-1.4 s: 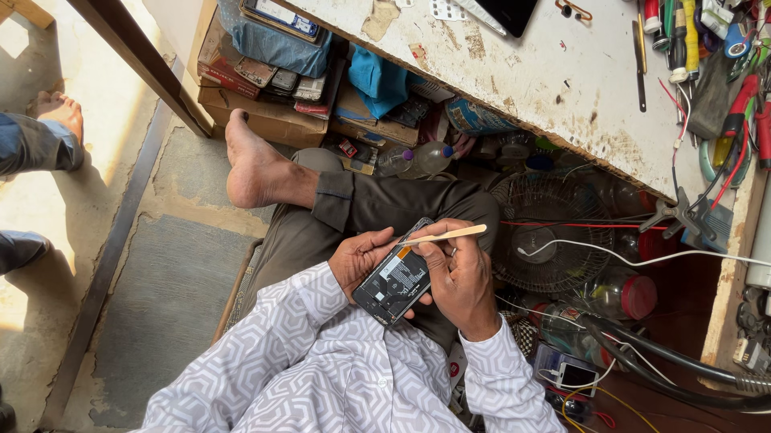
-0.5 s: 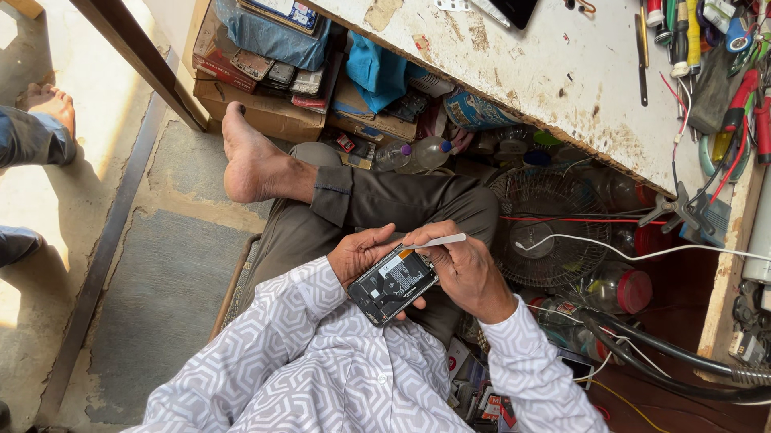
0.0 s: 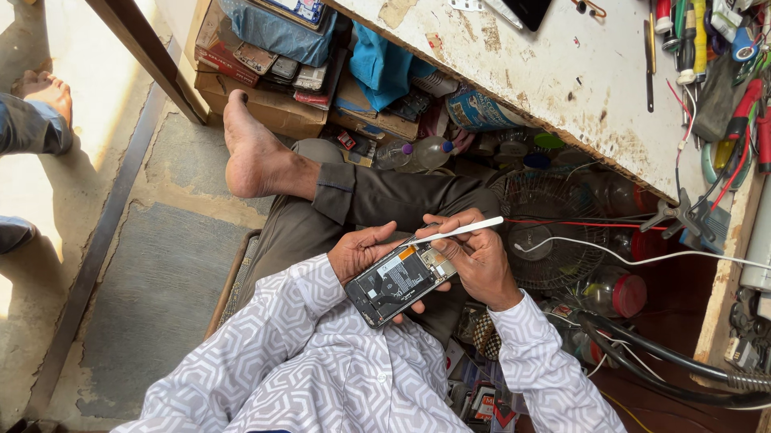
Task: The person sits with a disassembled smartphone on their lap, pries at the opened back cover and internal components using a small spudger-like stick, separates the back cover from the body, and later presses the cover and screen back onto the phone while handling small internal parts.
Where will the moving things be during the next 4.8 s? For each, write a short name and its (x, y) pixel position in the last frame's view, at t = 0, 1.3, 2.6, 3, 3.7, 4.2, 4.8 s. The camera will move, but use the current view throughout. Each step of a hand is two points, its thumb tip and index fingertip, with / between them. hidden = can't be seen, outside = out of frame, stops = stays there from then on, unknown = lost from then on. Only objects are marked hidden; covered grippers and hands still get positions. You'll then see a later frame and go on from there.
opened black smartphone: (400, 280) (402, 282) (409, 287) (412, 285) (417, 261) (419, 247) (417, 248)
flat metal tweezers: (453, 232) (454, 233) (451, 236) (460, 228) (454, 265) (441, 268) (438, 270)
left hand: (397, 214)/(448, 241) (400, 214)/(453, 240) (411, 220)/(461, 258) (412, 219)/(462, 257) (401, 210)/(443, 225) (413, 249)/(438, 200) (412, 247)/(433, 202)
right hand: (437, 243)/(442, 232) (437, 245)/(431, 237) (441, 247)/(439, 240) (446, 242)/(446, 233) (431, 260)/(446, 250) (418, 261)/(434, 255) (415, 262)/(431, 256)

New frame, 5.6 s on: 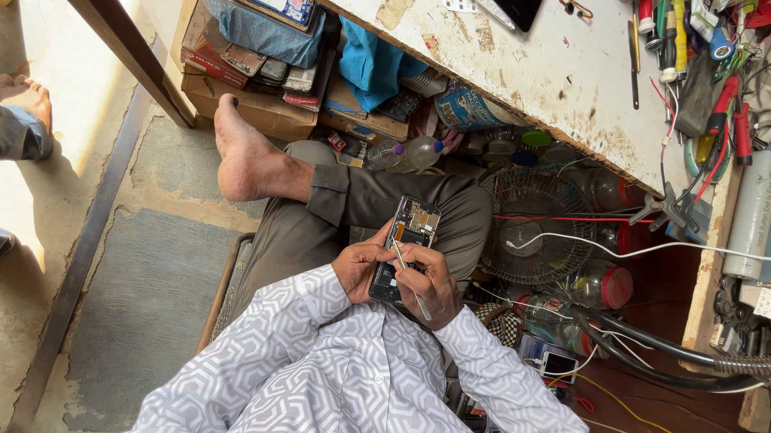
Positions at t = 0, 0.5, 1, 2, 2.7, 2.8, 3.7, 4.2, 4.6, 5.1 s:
opened black smartphone: (405, 250) (407, 250) (408, 251) (407, 252) (415, 249) (417, 249) (419, 244) stops
flat metal tweezers: (412, 281) (413, 284) (415, 286) (430, 275) (447, 264) (445, 266) (428, 281) (426, 293) stops
left hand: (401, 247)/(416, 204) (403, 250)/(420, 205) (404, 251)/(419, 207) (405, 245)/(418, 205) (412, 251)/(421, 205) (414, 253)/(425, 208) (416, 254)/(427, 215) (415, 252)/(420, 201) (415, 252)/(421, 201) (417, 252)/(410, 191)
right hand: (395, 268)/(401, 271) (395, 269)/(404, 275) (395, 273)/(405, 278) (408, 263)/(424, 261) (424, 257)/(439, 251) (423, 260)/(438, 252) (411, 269)/(418, 268) stops

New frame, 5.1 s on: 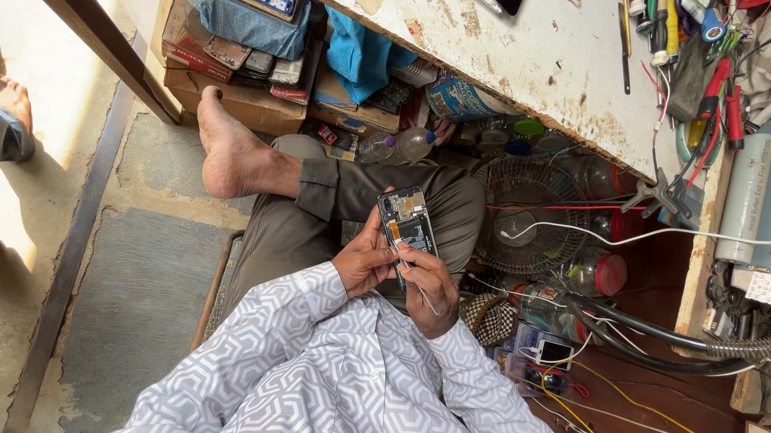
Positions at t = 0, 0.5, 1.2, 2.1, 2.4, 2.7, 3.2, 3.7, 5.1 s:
flat metal tweezers: (417, 283) (418, 280) (422, 276) (426, 269) (430, 266) (429, 270) (429, 267) (420, 274) (418, 288)
left hand: (405, 247)/(397, 184) (402, 249)/(383, 183) (403, 248)/(383, 184) (407, 244)/(385, 185) (405, 245)/(385, 186) (404, 249)/(383, 187) stops
right hand: (401, 267)/(409, 268) (401, 265)/(412, 265) (405, 266)/(414, 262) (408, 261)/(417, 256) (411, 259)/(421, 251) (409, 264)/(420, 258) (410, 260)/(422, 252) (402, 261)/(411, 257) (397, 268)/(404, 267)

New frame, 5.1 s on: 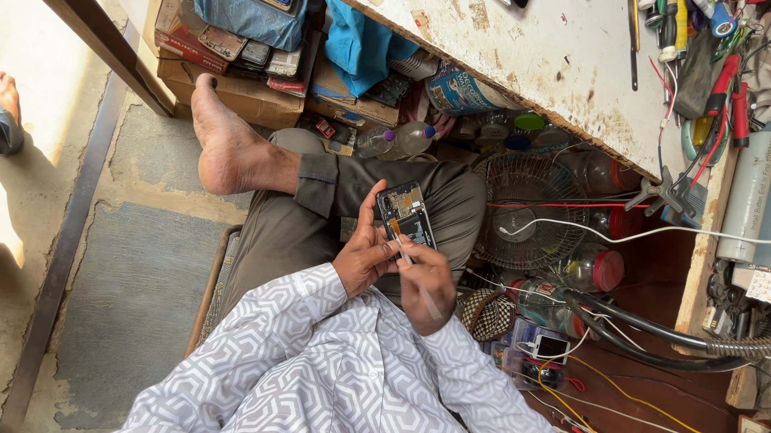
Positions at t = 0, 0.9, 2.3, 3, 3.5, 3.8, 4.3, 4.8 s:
opened black smartphone: (408, 229) (406, 257) (399, 260) (398, 261) stops
flat metal tweezers: (419, 283) (452, 237) (440, 246) (437, 247) (431, 250) stops
left hand: (398, 244)/(379, 184) (403, 252)/(397, 188) (407, 247)/(412, 198) (405, 245)/(411, 200) (404, 243)/(410, 200) (402, 242)/(408, 200) (405, 241)/(407, 193) (406, 238)/(406, 189)
right hand: (398, 263)/(405, 262) (432, 240)/(442, 229) (426, 245)/(438, 238) (423, 247)/(436, 240) (419, 248)/(434, 244) (417, 251)/(433, 248) stops

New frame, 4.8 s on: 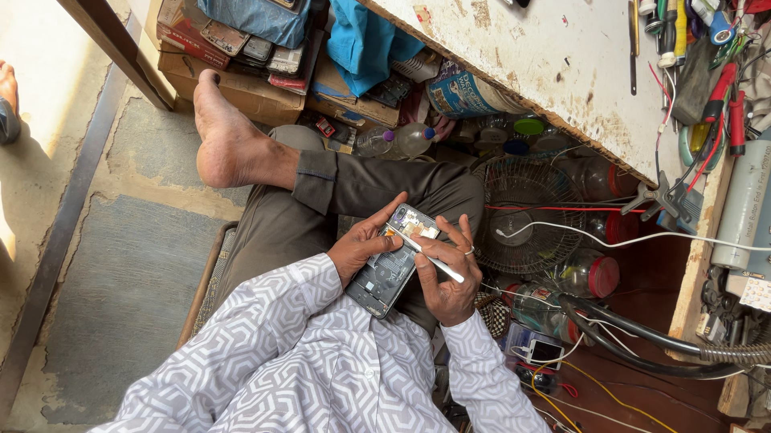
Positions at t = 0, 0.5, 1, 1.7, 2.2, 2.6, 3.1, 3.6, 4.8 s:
flat metal tweezers: (426, 254) (426, 256) (429, 255) (427, 254) (425, 248) (426, 252) (427, 256) (428, 262) (471, 254)
left hand: (405, 240)/(406, 191) (406, 240)/(409, 193) (408, 241)/(410, 194) (407, 240)/(410, 194) (406, 239)/(408, 193) (407, 238)/(408, 193) (405, 241)/(407, 196) (409, 242)/(412, 195) (410, 258)/(415, 207)
right hand: (418, 256)/(426, 248) (418, 259)/(427, 256) (421, 257)/(431, 253) (420, 256)/(430, 253) (419, 253)/(427, 248) (419, 255)/(429, 252) (417, 260)/(430, 254) (421, 270)/(427, 262) (474, 261)/(484, 251)

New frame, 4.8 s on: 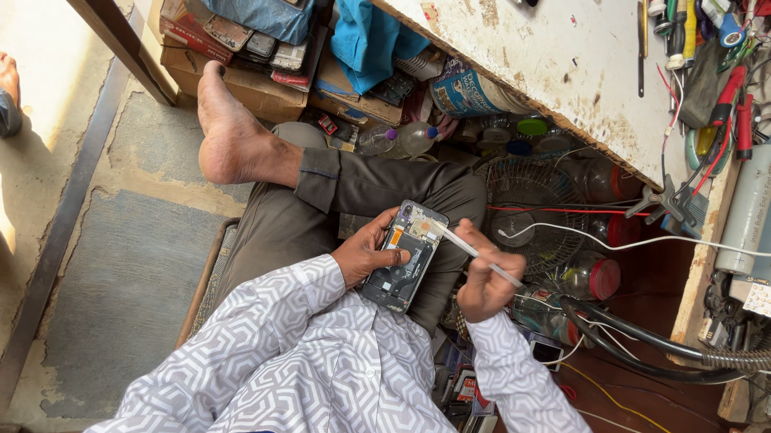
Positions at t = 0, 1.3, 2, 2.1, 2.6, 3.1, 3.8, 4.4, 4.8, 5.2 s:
opened black smartphone: (404, 256) (414, 217) (416, 213) (416, 213) (417, 215) (414, 217) (415, 227) stops
flat metal tweezers: (475, 253) (425, 242) (429, 233) (430, 233) (431, 235) (432, 239) (452, 250) (441, 251) (453, 245) (448, 270)
left hand: (413, 256)/(418, 206) (352, 202)/(415, 194) (358, 202)/(417, 193) (359, 202)/(418, 193) (361, 202)/(421, 194) (366, 203)/(418, 196) (380, 206)/(418, 200) (386, 218)/(414, 200) (386, 216)/(414, 199) (385, 209)/(416, 205)
right hand: (478, 259)/(488, 250) (400, 237)/(424, 215) (401, 233)/(432, 217) (402, 233)/(434, 217) (404, 235)/(436, 217) (405, 238)/(435, 219) (424, 247)/(444, 226) (412, 254)/(430, 229) (448, 253)/(455, 224) (430, 266)/(446, 259)

